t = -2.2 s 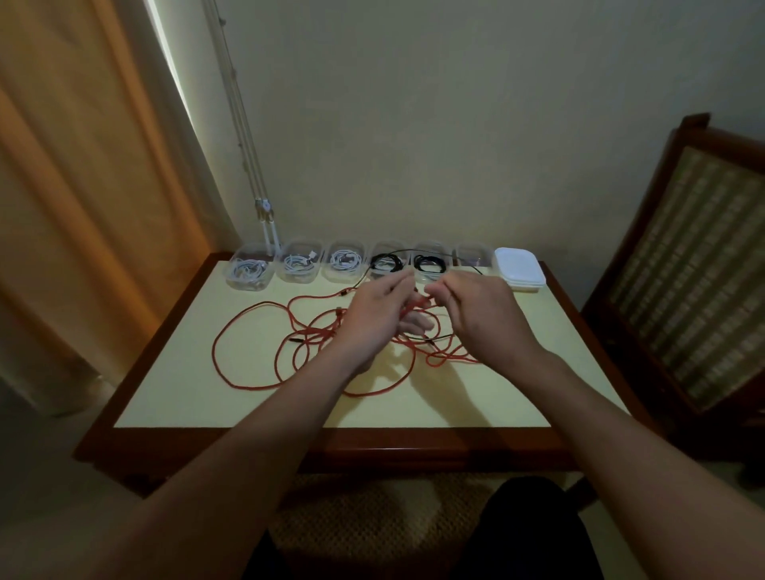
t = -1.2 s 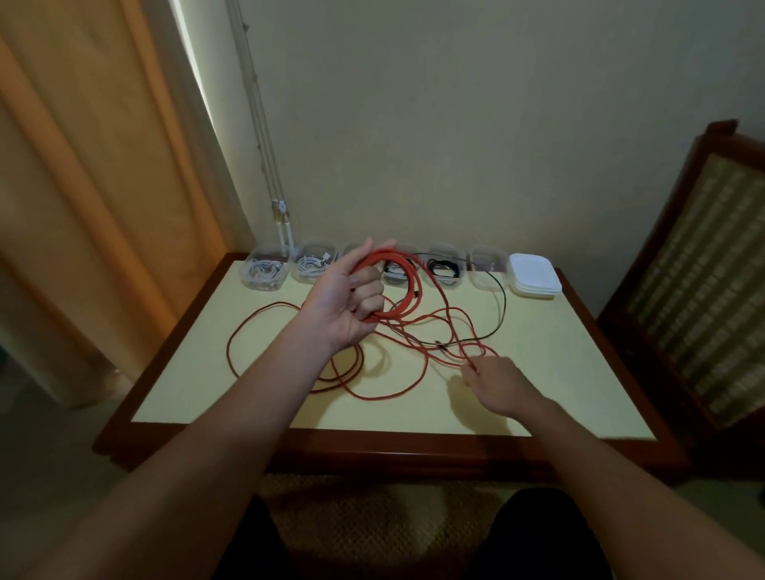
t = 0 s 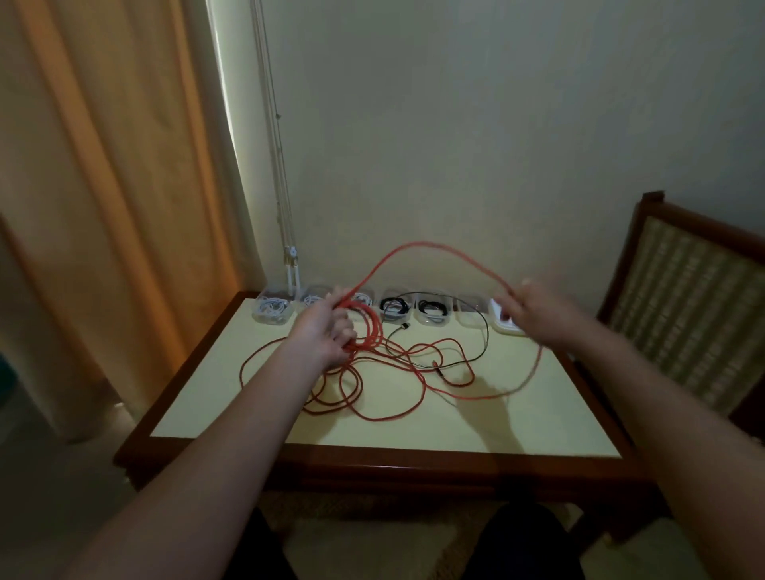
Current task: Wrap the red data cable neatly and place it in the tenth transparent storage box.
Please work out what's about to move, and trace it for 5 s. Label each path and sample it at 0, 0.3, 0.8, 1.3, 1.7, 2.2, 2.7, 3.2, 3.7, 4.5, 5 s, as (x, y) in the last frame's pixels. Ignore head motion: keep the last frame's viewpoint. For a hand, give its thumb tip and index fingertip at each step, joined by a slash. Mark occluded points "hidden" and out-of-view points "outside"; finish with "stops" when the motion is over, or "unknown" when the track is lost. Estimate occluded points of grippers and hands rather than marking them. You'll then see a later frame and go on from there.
long red data cable: (368, 323) (355, 383) (361, 396) (383, 348) (394, 318) (371, 336) (413, 313) (386, 278) (400, 295) (444, 325) (447, 325)
left hand: (343, 288)/(359, 293) (346, 351)/(355, 354) (361, 362)/(366, 366) (379, 318)/(388, 323) (385, 281)/(393, 283) (365, 302)/(377, 302) (404, 279)/(422, 274) (352, 252)/(377, 233) (375, 248)/(383, 233) (446, 247)/(458, 254) (436, 254)/(467, 256)
right hand: (496, 293)/(505, 323) (469, 367)/(467, 383) (437, 397)/(441, 401) (511, 218)/(505, 213) (588, 149)/(586, 142) (502, 345)/(516, 353) (449, 295)/(436, 311) (482, 318)/(481, 321) (446, 334)/(452, 349) (457, 248)/(451, 304) (465, 249)/(459, 303)

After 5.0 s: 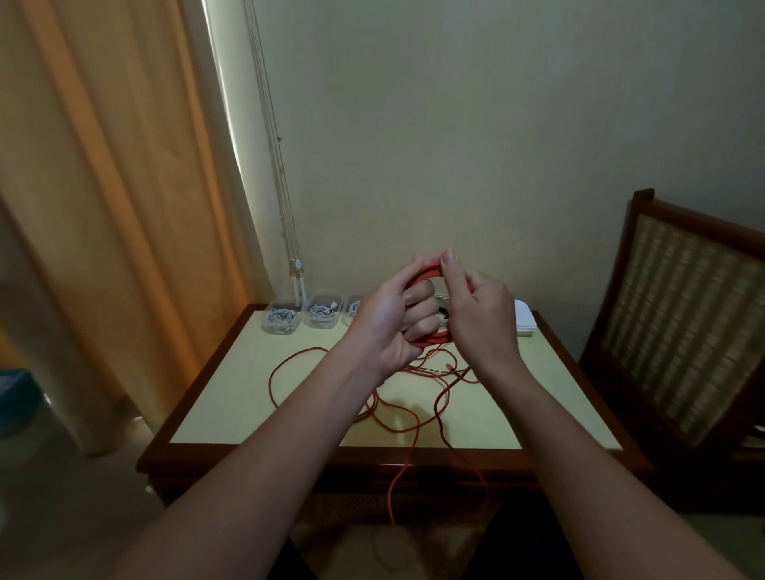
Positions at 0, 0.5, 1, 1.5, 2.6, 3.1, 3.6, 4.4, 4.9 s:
long red data cable: (435, 323) (396, 296) (359, 283) (432, 330) (438, 324) (431, 321) (368, 293) (444, 343) (449, 335)
left hand: (422, 259)/(449, 259) (376, 256)/(393, 257) (340, 261)/(346, 249) (415, 293)/(422, 282) (427, 258)/(432, 302) (415, 273)/(426, 294) (341, 263)/(362, 257) (431, 306)/(450, 305) (442, 289)/(446, 290)
right hand: (447, 253)/(446, 302) (471, 290)/(470, 310) (501, 305)/(505, 325) (442, 281)/(454, 308) (445, 259)/(456, 313) (440, 261)/(427, 300) (506, 290)/(512, 302) (452, 298)/(459, 319) (454, 274)/(454, 325)

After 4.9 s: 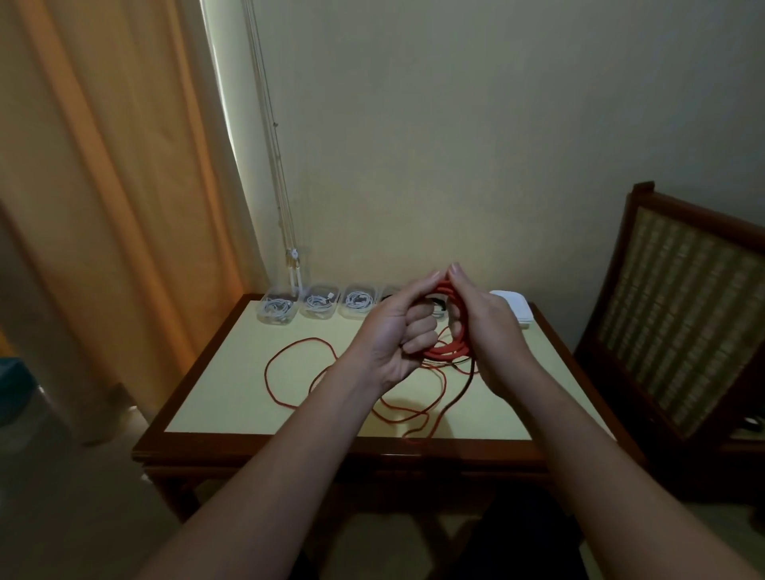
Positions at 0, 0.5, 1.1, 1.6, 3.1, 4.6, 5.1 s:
long red data cable: (448, 325) (445, 330) (374, 284) (351, 284) (402, 315) (346, 282) (347, 292)
left hand: (441, 279)/(445, 280) (437, 273)/(436, 296) (349, 246)/(360, 253) (332, 255)/(335, 255) (388, 279)/(397, 285) (329, 258)/(328, 267) (331, 266)/(327, 267)
right hand: (453, 263)/(453, 316) (445, 264)/(441, 311) (462, 287)/(471, 301) (455, 325)/(464, 331) (446, 372)/(453, 395) (463, 182)/(469, 175) (458, 231)/(455, 236)

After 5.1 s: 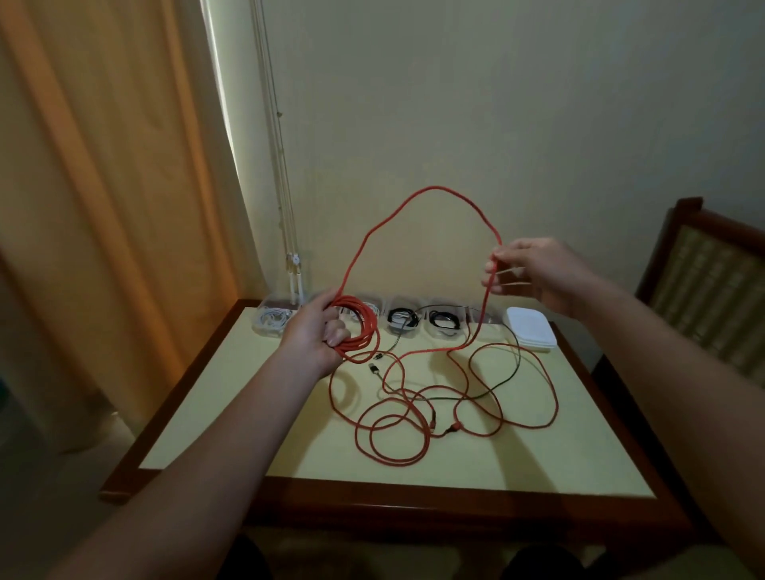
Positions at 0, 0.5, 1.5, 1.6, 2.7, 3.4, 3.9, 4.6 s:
long red data cable: (357, 324) (383, 314) (350, 356) (343, 360) (354, 293) (393, 354) (347, 306) (437, 376)
left hand: (339, 291)/(335, 293) (359, 265)/(358, 273) (332, 322)/(332, 328) (329, 327)/(329, 330) (333, 243)/(331, 254) (374, 294)/(387, 306) (317, 258)/(316, 259) (436, 343)/(459, 323)
right hand: (494, 256)/(490, 261) (546, 164)/(547, 153) (464, 294)/(467, 284) (458, 272)/(460, 266) (486, 257)/(479, 247) (509, 350)/(479, 333) (522, 356)/(510, 371) (463, 347)/(468, 380)

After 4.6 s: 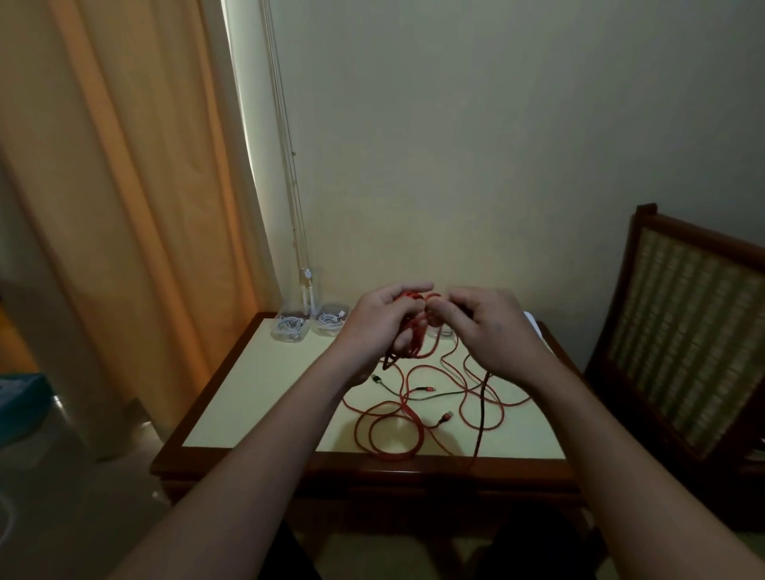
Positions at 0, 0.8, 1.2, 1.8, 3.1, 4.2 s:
long red data cable: (416, 325) (419, 318) (419, 317) (385, 299) (404, 331) (372, 346)
left hand: (415, 305)/(432, 291) (422, 264)/(426, 291) (411, 265)/(426, 295) (362, 265)/(364, 267) (412, 304)/(415, 307) (363, 311)/(368, 312)
right hand: (431, 301)/(435, 321) (441, 267)/(437, 309) (430, 270)/(415, 301) (465, 304)/(464, 326) (424, 314)/(435, 325) (387, 392)/(399, 386)

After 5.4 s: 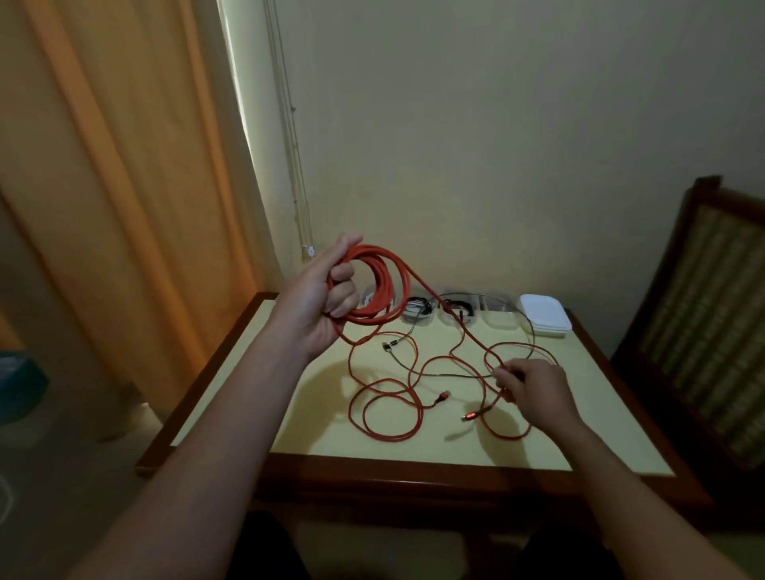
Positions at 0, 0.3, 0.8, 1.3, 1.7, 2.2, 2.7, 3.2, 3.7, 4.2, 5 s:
long red data cable: (377, 285) (388, 275) (406, 298) (468, 353) (475, 349) (467, 365) (479, 365) (457, 355) (406, 362) (435, 348) (430, 352)
left hand: (346, 241)/(363, 240) (352, 225)/(363, 225) (407, 280)/(407, 253) (465, 305)/(477, 301) (465, 304)/(486, 297) (461, 317)/(483, 315) (461, 311)/(477, 303) (462, 309)/(468, 297) (414, 306)/(413, 311) (423, 284)/(434, 299) (411, 293)/(413, 302)
right hand: (495, 372)/(495, 384) (509, 397)/(505, 407) (518, 338)/(474, 319) (507, 305)/(491, 291) (485, 300)/(480, 292) (480, 341)/(471, 326) (477, 331)/(448, 346) (451, 354)/(464, 305) (492, 361)/(498, 405) (496, 348)/(490, 345) (470, 353)/(458, 348)

